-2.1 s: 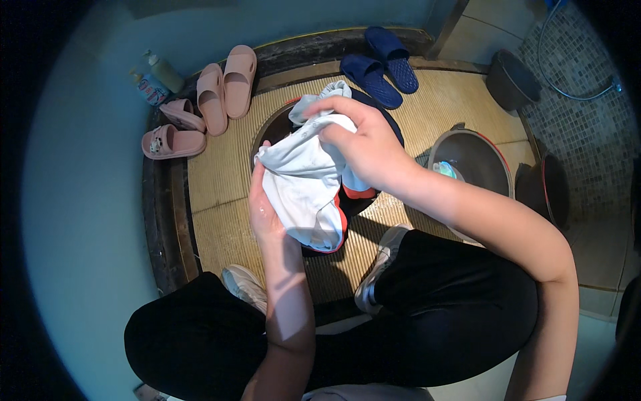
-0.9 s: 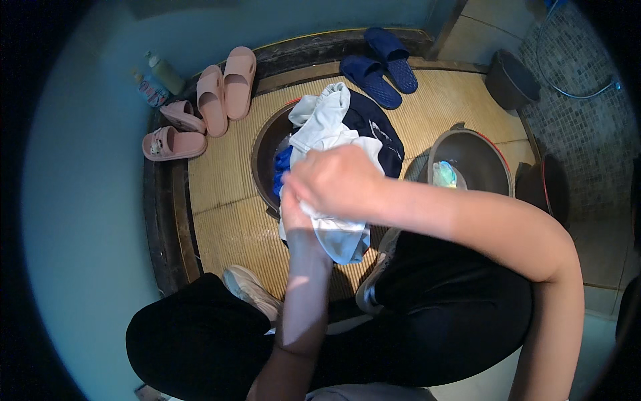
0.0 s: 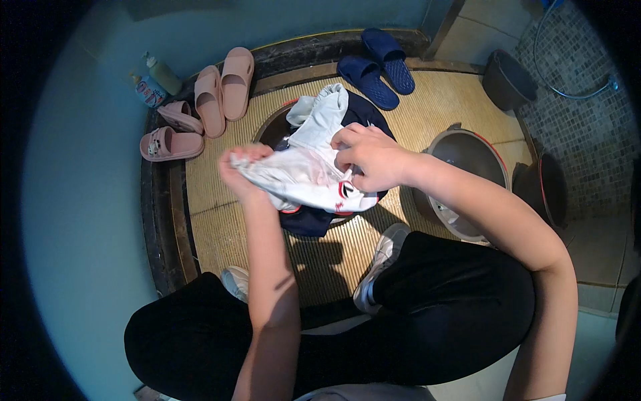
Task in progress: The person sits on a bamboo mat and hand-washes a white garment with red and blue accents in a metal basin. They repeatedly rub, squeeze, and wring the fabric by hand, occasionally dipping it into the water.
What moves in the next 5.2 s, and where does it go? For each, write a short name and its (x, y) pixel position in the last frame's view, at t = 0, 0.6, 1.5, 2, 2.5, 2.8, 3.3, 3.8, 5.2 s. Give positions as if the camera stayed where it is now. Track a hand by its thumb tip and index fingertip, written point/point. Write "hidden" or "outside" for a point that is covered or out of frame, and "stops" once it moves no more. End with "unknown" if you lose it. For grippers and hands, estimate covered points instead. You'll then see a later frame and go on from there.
white garment with red and navy panels: (320, 172) (336, 168) (314, 166) (335, 169) (334, 166) (332, 185) (335, 166) (333, 159) (320, 172)
left hand: (224, 146)/(237, 159) (331, 171)/(316, 148) (226, 166)/(241, 135) (259, 154)/(282, 174) (279, 167)/(296, 181) (289, 171)/(304, 158) (269, 171)/(281, 194) (283, 174)/(295, 196) (328, 191)/(318, 180)
right hand: (360, 173)/(349, 169) (351, 111)/(353, 105) (334, 124)/(320, 115) (301, 259)/(291, 245) (294, 242)/(298, 229) (296, 162)/(316, 163) (290, 244)/(300, 230) (306, 213)/(314, 209) (312, 173)/(321, 175)

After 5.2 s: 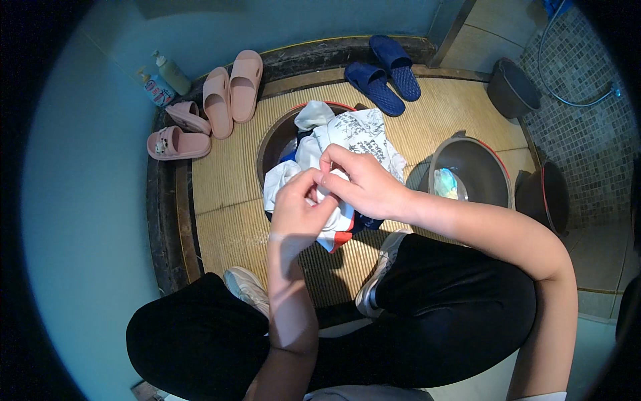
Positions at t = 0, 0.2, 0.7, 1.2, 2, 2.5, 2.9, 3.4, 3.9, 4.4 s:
left hand: (337, 194)/(326, 183) (293, 181)/(286, 179) (265, 165)/(283, 145) (293, 174)/(314, 184) (304, 170)/(324, 165) (304, 172)/(323, 164) (316, 174)/(320, 157) (373, 187)/(323, 145) (286, 165)/(269, 144) (290, 164)/(281, 156)
right hand: (321, 175)/(330, 178) (327, 189)/(327, 176) (333, 158)/(328, 129) (306, 228)/(314, 216) (316, 185)/(330, 182) (326, 185)/(326, 166) (324, 183)/(325, 159) (345, 138)/(353, 138) (359, 141)/(331, 103) (346, 124)/(341, 125)

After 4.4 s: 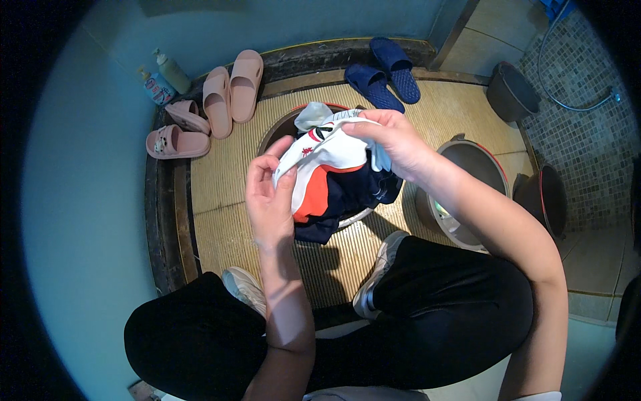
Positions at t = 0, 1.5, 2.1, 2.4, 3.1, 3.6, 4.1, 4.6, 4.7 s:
white garment with red and navy panels: (333, 168) (324, 167) (324, 168) (317, 179) (334, 169) (321, 183) (334, 172) (329, 167) (331, 165)
left hand: (289, 166)/(279, 158) (296, 176)/(318, 166) (303, 175)/(323, 164) (275, 171)/(295, 165) (310, 182)/(314, 161) (244, 171)/(261, 164) (300, 165)/(307, 171) (309, 173)/(323, 179) (310, 170)/(323, 176)
right hand: (345, 127)/(339, 128) (308, 183)/(329, 185) (313, 175)/(331, 176) (323, 191)/(339, 175) (360, 125)/(352, 128) (348, 147)/(350, 160) (324, 227)/(314, 210) (321, 198)/(331, 188) (322, 197)/(331, 188)

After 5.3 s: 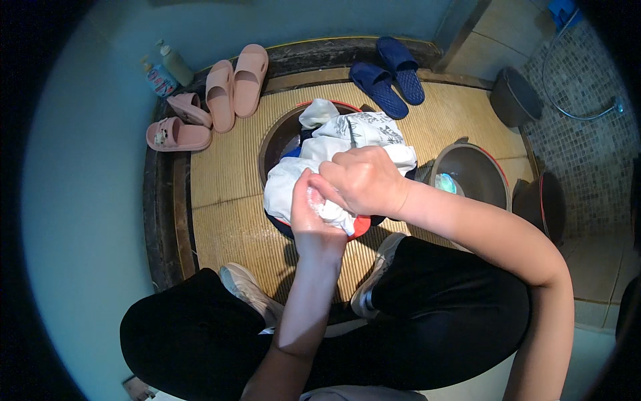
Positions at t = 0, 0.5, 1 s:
left hand: (307, 171)/(323, 166) (255, 164)/(272, 182) (270, 169)/(274, 156)
right hand: (318, 186)/(335, 181) (322, 219)/(328, 190) (355, 134)/(352, 108)

